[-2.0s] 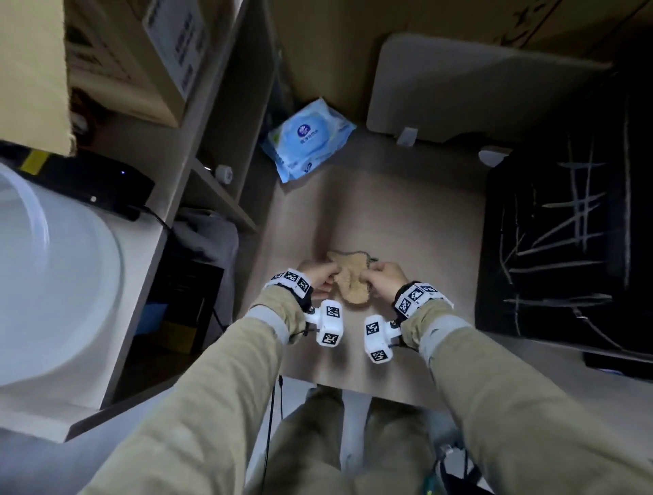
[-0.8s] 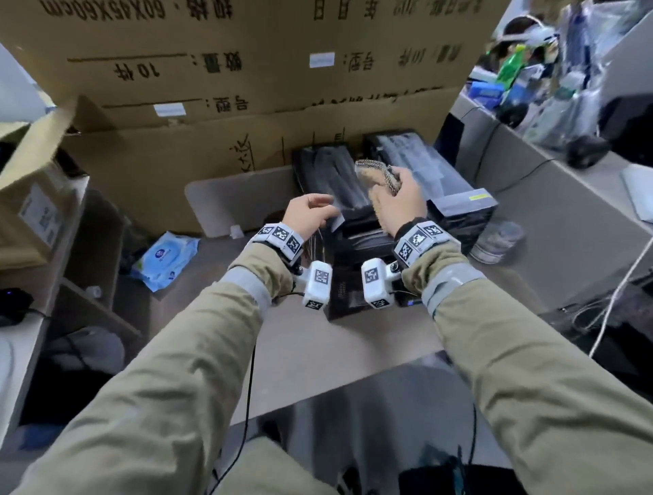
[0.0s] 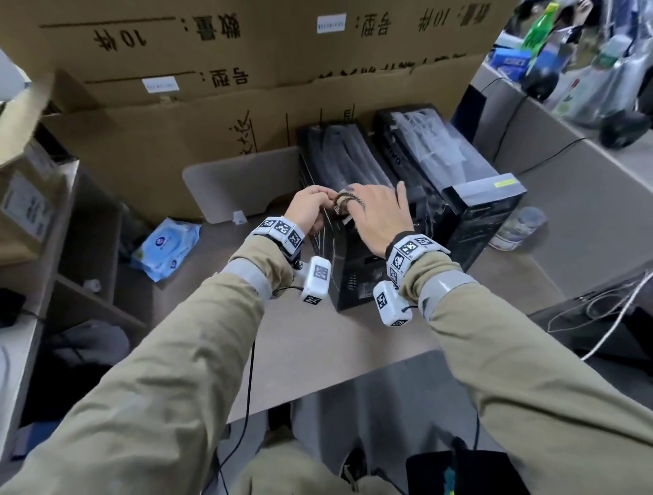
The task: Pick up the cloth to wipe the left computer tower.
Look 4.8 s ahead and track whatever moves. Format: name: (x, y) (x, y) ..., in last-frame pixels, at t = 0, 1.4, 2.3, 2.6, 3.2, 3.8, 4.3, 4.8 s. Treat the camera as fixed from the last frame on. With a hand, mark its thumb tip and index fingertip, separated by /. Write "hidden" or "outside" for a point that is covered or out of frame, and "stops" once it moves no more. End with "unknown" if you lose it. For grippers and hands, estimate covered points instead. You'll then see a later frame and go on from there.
tan cloth: (345, 202) (366, 224) (353, 235) (384, 231) (395, 255) (353, 264) (351, 295) (345, 308)
left hand: (326, 207)/(333, 202) (362, 204)/(358, 202) (361, 203)/(356, 203) (360, 205)/(356, 203) (360, 205)/(354, 202) (374, 211)/(384, 195) (375, 211)/(372, 198) (375, 211)/(371, 200)
right hand: (354, 200)/(349, 194) (369, 225)/(372, 228) (370, 246)/(372, 249) (398, 243)/(398, 241) (411, 257)/(409, 252) (355, 262)/(365, 270) (371, 280)/(368, 284) (349, 297)/(356, 298)

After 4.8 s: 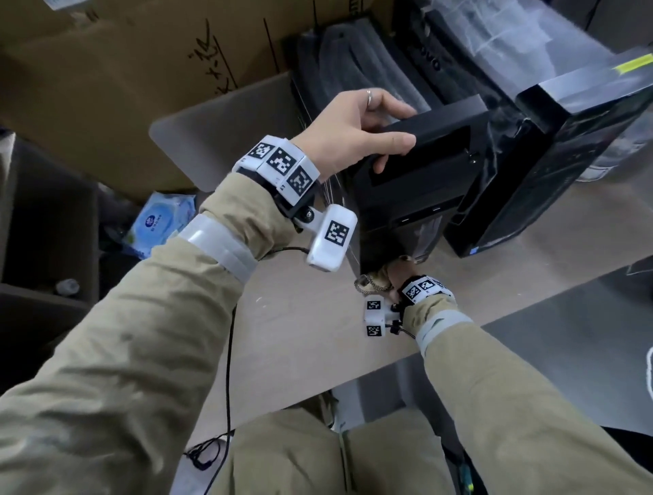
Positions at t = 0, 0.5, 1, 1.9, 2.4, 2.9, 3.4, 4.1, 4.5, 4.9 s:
tan cloth: (374, 280) (432, 224) (416, 261) (416, 262) (443, 244) (385, 261) (461, 181) (260, 220) (190, 284) (245, 178)
black computer tower with top handle: (388, 148) (388, 148) (388, 148) (388, 148) (388, 148) (388, 148) (365, 147) (279, 200) (270, 210) (274, 214)
left hand: (409, 144)/(401, 128) (429, 127)/(412, 134) (449, 102)/(404, 152) (450, 102)/(395, 151) (445, 103)/(395, 148) (448, 100)/(397, 141) (412, 108)/(358, 153) (220, 160)/(165, 194) (163, 193)/(103, 197) (151, 203)/(83, 182)
right hand: (379, 266)/(388, 266) (453, 207)/(450, 215) (433, 245)/(435, 250) (424, 256)/(425, 260) (423, 253)/(436, 244) (376, 253)/(377, 251) (470, 167)/(473, 173) (250, 212)/(267, 210) (170, 269)/(195, 260) (246, 167)/(240, 145)

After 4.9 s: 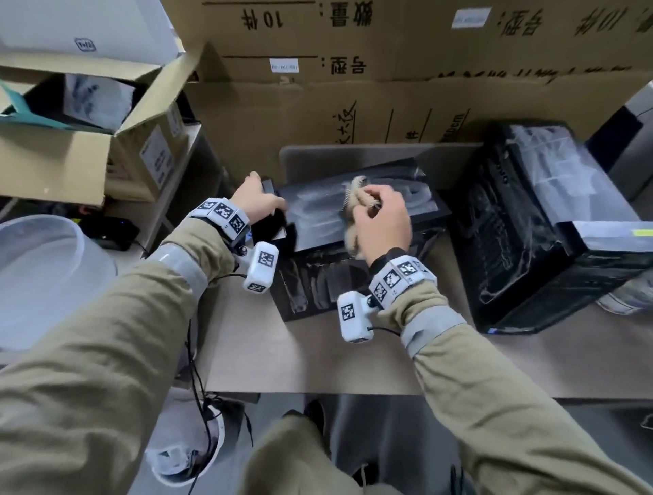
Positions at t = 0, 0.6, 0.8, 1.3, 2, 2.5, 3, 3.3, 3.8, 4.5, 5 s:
tan cloth: (356, 212) (359, 202) (360, 199) (361, 192) (414, 173) (323, 200) (339, 179) (406, 175) (443, 180) (446, 209) (324, 215)
black computer tower with top handle: (352, 240) (369, 230) stops
left hand: (286, 204)/(249, 177) (303, 174)/(280, 150) (302, 175)/(280, 150) (300, 175)/(273, 154) (308, 179)/(285, 171) (295, 170)/(282, 163) (308, 175)/(291, 160) (314, 177)/(293, 158) (306, 174)/(289, 152) (310, 210)/(272, 161) (304, 211)/(275, 179)
right hand: (360, 206)/(361, 192) (289, 218)/(292, 197) (278, 215)/(288, 191) (357, 207)/(363, 181) (397, 195)/(413, 168) (312, 196)/(308, 166) (334, 183)/(336, 159) (399, 169)/(402, 170) (432, 188)/(448, 165) (425, 226)/(454, 200) (314, 250)/(324, 209)

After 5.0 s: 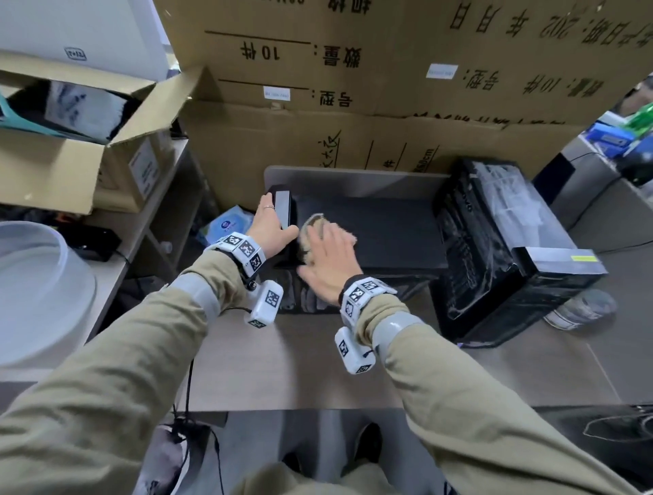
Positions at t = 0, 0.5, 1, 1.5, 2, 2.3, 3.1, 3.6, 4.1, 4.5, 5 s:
tan cloth: (312, 233) (388, 216) (431, 224) (437, 238) (441, 257) (434, 249) (412, 174) (403, 172) (390, 173) (396, 180) hidden
black computer tower with top handle: (357, 250) (357, 250) (357, 250) (357, 250) (357, 250) (347, 273) (342, 235) (338, 231) (336, 244) stops
left hand: (293, 228)/(265, 196) (292, 212)/(270, 197) (293, 210)/(271, 196) (292, 212)/(279, 225) (280, 226)/(258, 221) (281, 217)/(264, 225) (294, 150)/(292, 169) (293, 134)/(296, 161) (277, 154)/(284, 177) (287, 152)/(289, 177) (284, 146)/(277, 184)
right hand: (302, 265)/(312, 227) (379, 230)/(396, 209) (422, 233)/(447, 237) (425, 246)/(445, 249) (432, 271)/(454, 274) (426, 261)/(449, 264) (410, 180)/(423, 181) (408, 173)/(410, 182) (388, 174)/(393, 186) (395, 183)/(399, 193) (384, 179)/(390, 190)

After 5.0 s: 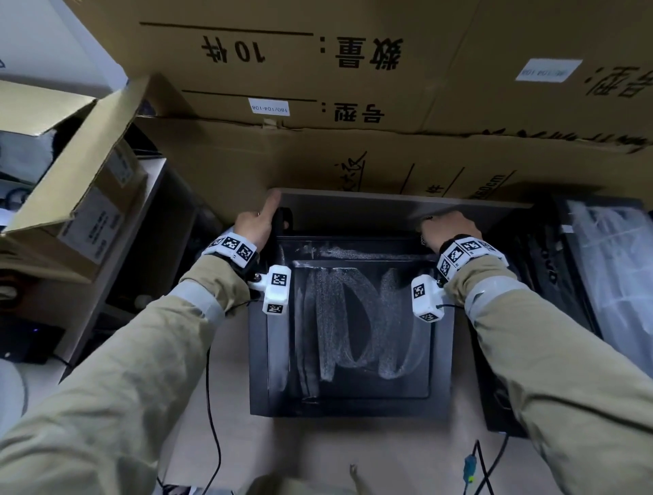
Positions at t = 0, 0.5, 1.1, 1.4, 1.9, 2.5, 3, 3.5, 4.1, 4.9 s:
tan cloth: hidden hidden hidden hidden (421, 261) (323, 259) (287, 270) (273, 348) (291, 408) (299, 267)
black computer tower with top handle: (352, 325) (354, 337) (360, 351) (360, 358) (359, 345) stops
left hand: (280, 186)/(275, 227) (286, 214)/(281, 243) (296, 228)/(288, 249) (296, 232)/(289, 260) (296, 253)/(288, 264) (268, 290)/(274, 279) (266, 284)/(269, 288) (247, 338)/(261, 345) (267, 368)/(275, 374) (277, 293)/(275, 300)
right hand: (426, 224)/(434, 239) (415, 242)/(424, 254) (412, 258)/(420, 262) (412, 259)/(421, 262) (419, 259)/(428, 251) (316, 268)/(332, 261) (282, 294)/(289, 259) (277, 374)/(264, 339) (305, 420)/(282, 392) (302, 279)/(308, 256)

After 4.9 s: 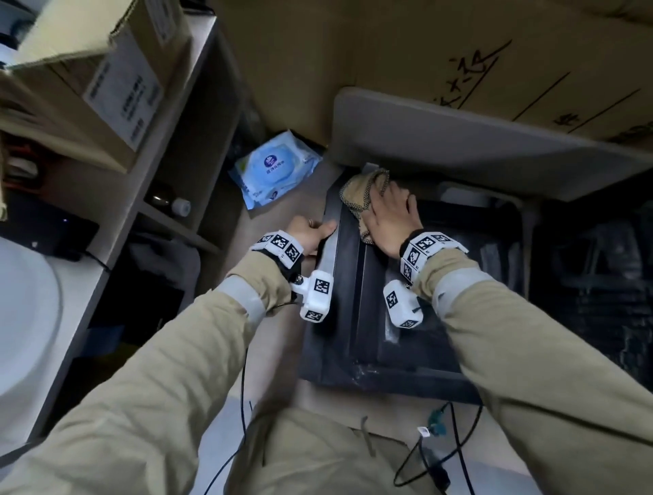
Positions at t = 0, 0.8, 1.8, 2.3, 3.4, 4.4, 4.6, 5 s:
tan cloth: (362, 196) (323, 337) (498, 367) (522, 341) (476, 218) (438, 340) (432, 362) (482, 355)
left hand: (334, 222)/(328, 230) (283, 330)/(297, 343) (353, 318)/(302, 299) (349, 286)/(303, 272) (361, 180)/(340, 202) (346, 308)/(303, 279) (345, 322)/(299, 291) (343, 308)/(298, 285)
right hand: (365, 211)/(373, 184) (290, 388)/(293, 343) (458, 388)/(471, 350) (474, 345)/(499, 317) (419, 217)/(449, 195) (409, 365)/(416, 329) (422, 380)/(430, 344) (475, 365)/(496, 335)

